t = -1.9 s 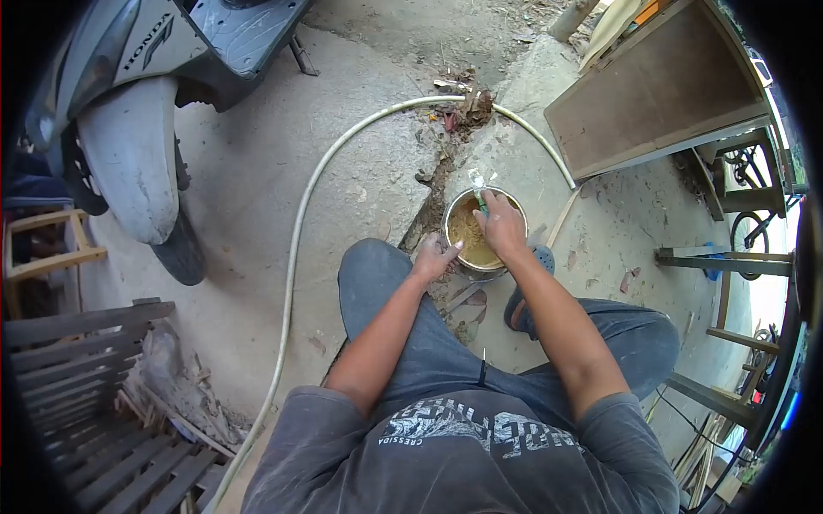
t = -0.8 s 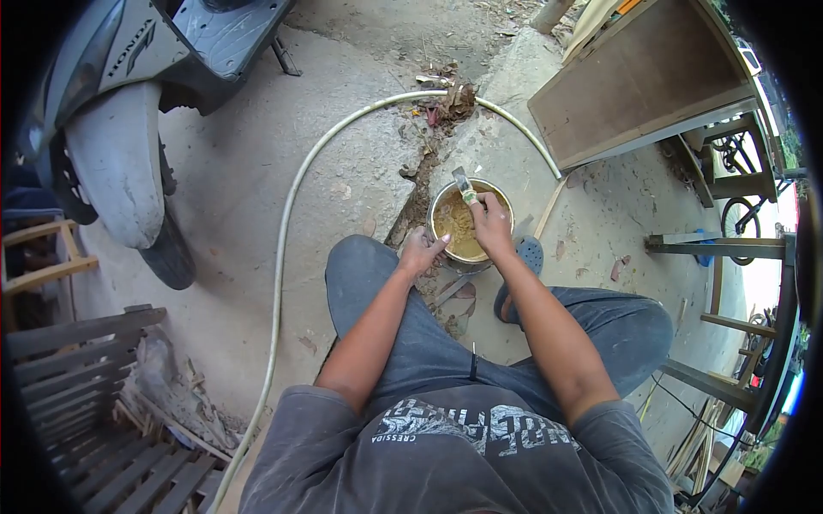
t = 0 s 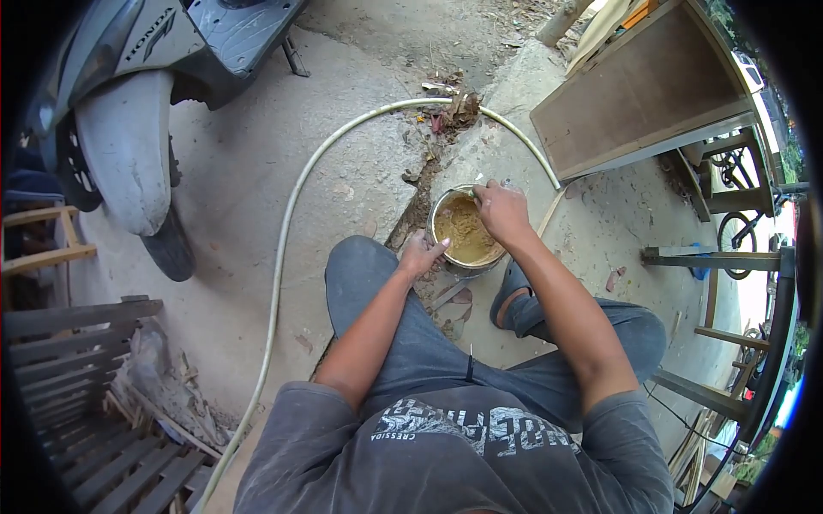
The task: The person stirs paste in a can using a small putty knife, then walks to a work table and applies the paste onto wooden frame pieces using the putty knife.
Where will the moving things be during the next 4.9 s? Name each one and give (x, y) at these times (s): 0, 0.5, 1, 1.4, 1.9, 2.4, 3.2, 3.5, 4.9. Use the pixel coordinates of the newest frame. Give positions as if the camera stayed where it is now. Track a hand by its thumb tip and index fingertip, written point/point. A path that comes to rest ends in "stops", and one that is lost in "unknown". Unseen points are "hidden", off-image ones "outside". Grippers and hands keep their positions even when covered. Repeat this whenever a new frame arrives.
white paste bucket with blue label: (469, 230) (470, 229) (469, 228) (471, 230) (468, 228) (477, 235) (489, 188) (507, 175) (520, 200)
green-handled putty knife: (473, 194) (482, 188) (494, 190) (522, 161) (566, 175) (522, 229) (546, 219) (544, 228) (521, 240)
left hand: (451, 241)/(436, 242) (451, 241)/(436, 242) (447, 240)/(433, 243) (450, 240)/(435, 242) (448, 246)/(441, 255) (464, 266)/(469, 258) (465, 244)/(463, 226) (491, 237)/(453, 184) (551, 196)/(556, 158)
right hand: (483, 197)/(481, 193) (488, 194)/(487, 195) (503, 193)/(508, 189) (529, 174)/(536, 167) (568, 192)/(577, 180) (509, 232)/(510, 246) (534, 230)/(528, 214) (535, 221)/(529, 208) (525, 199)/(504, 198)

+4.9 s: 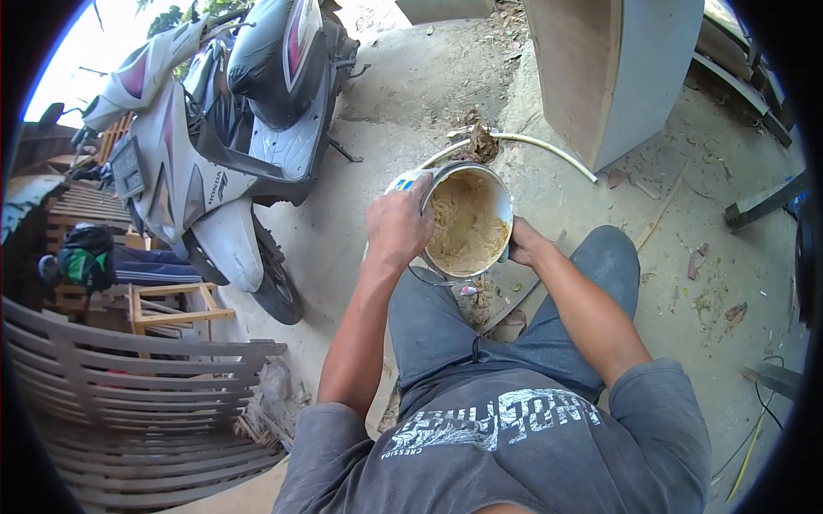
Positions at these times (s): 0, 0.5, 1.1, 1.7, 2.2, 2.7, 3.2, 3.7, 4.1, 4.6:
white paste bucket with blue label: (453, 218) (454, 185) (463, 170) (459, 178) (452, 202) (445, 234) (467, 253) (450, 248) (489, 254) (503, 269)
green-handled putty knife: (505, 251) (515, 171) (535, 170) (530, 172) (513, 188) (497, 203) (539, 240) (526, 257) (557, 216) (548, 214)
left hand: (425, 211)/(426, 178) (432, 208)/(447, 170) (433, 214)/(440, 166) (434, 223)/(438, 178) (456, 182)/(449, 138) (400, 212)/(397, 197) (429, 253)/(422, 239) (410, 272)/(412, 264) (454, 287)/(475, 290) (476, 305)/(499, 314)
right hand: (492, 212)/(476, 218) (503, 193)/(485, 189) (525, 169)/(504, 161) (518, 171)/(497, 164) (490, 193)/(464, 196) (484, 198)/(481, 219) (523, 237)/(527, 248) (510, 244)/(509, 257) (539, 220)/(560, 233) (532, 226)/(559, 235)

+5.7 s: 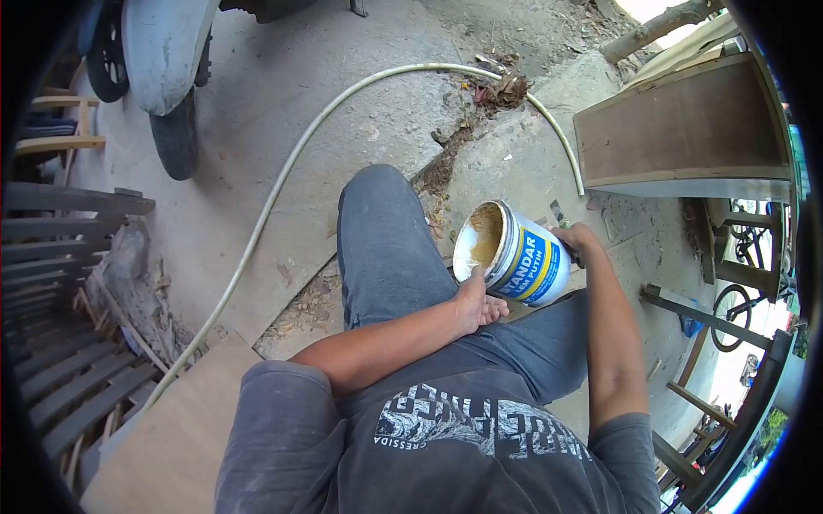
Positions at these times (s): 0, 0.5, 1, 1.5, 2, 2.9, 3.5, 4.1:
white paste bucket with blue label: (511, 253) (509, 237) (542, 187) (574, 195) (575, 197) (589, 211) (627, 230) (580, 189)
green-handled putty knife: (562, 224) (565, 239) (585, 225) (654, 222) (670, 224) (659, 236) hidden hidden
left hand: (477, 264)/(494, 287) (492, 249)/(495, 266) (515, 220)/(490, 195) (531, 243)/(509, 188) (524, 249)/(510, 201) (533, 244)/(525, 190) (579, 286)/(631, 240) (607, 241)/(600, 167)
right hand: (547, 228)/(564, 244) (554, 234)/(554, 252) (586, 211)/(571, 211) (651, 201)/(641, 195) (661, 202)/(652, 197) (658, 214)/(636, 201) (623, 234)/(605, 216) (569, 200)/(554, 187)

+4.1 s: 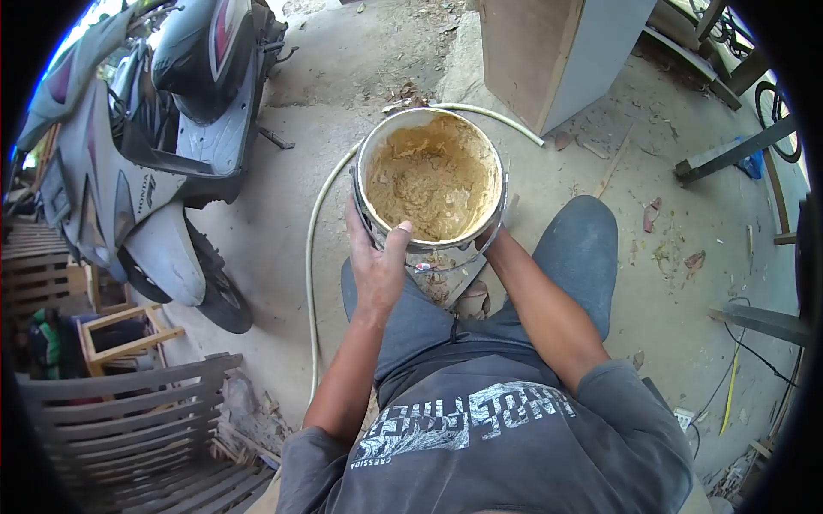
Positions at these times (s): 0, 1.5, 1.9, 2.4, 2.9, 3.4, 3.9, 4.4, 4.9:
white paste bucket with blue label: (430, 181) (463, 240) (469, 243) (469, 232) (457, 230) (455, 227) (459, 225) stops
green-handled putty knife: hidden (501, 221) (496, 222) (484, 212) (483, 196) (486, 186) (483, 186) (472, 195) (460, 193)
left hand: (408, 226)/(367, 181) (441, 250)/(436, 242) (462, 257)/(442, 224) (446, 235)/(434, 215) (452, 235)/(442, 209) (449, 231)/(441, 202) (449, 234)/(445, 209) (442, 232)/(433, 208) (445, 231)/(435, 208)
right hand: (469, 181)/(454, 181) (500, 230)/(512, 219) (500, 228)/(510, 219) (488, 214)/(494, 203) (490, 200)/(495, 189) (488, 186)/(492, 176) (487, 189)/(489, 179) (476, 196)/(477, 192) (463, 193)/(466, 190)

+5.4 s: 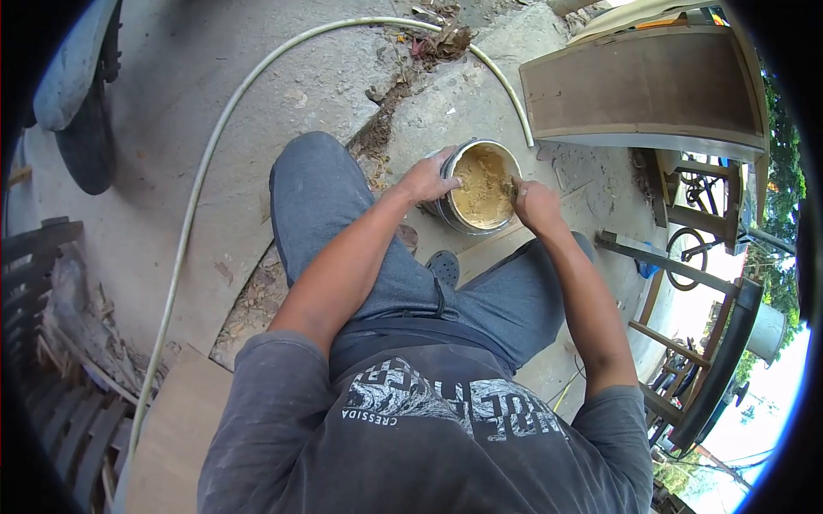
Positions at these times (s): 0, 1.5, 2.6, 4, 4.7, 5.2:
green-handled putty knife: (513, 189) (495, 200) (491, 190) (478, 188) (485, 186) (480, 177)
right hand: (521, 186)/(516, 189) (501, 191)/(505, 197) (495, 190)/(497, 193) (485, 184)/(482, 188) (491, 199)/(483, 193) (490, 180)/(486, 177)

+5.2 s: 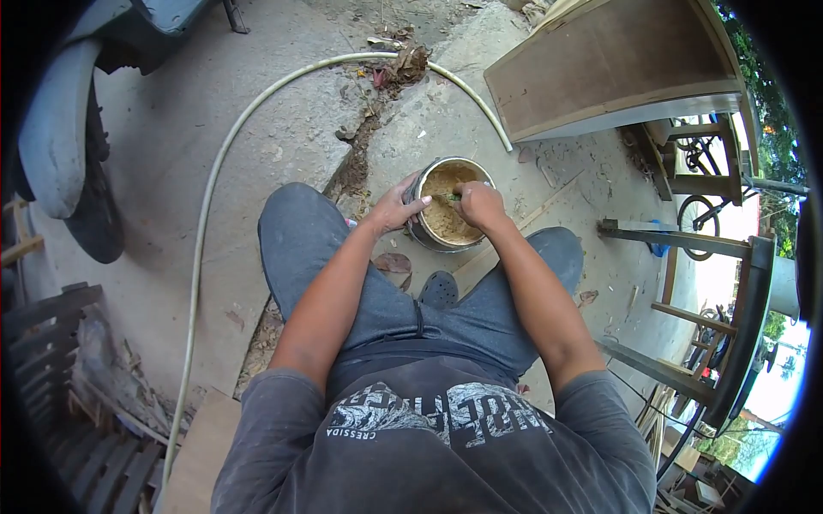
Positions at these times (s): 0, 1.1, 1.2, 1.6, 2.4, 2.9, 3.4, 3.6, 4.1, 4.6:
green-handled putty knife: (451, 197) (454, 202) (454, 202) (473, 199) (509, 201) (517, 200) (481, 197) (467, 200) (456, 202) (454, 206)
right hand: (460, 197)/(457, 195) (464, 203)/(461, 195) (463, 205)/(461, 197) (487, 207)/(479, 198) (525, 210)/(521, 204) (525, 202)/(530, 190) (497, 196)/(495, 198) (473, 199)/(472, 202) (465, 204)/(465, 205) (466, 211)/(462, 209)

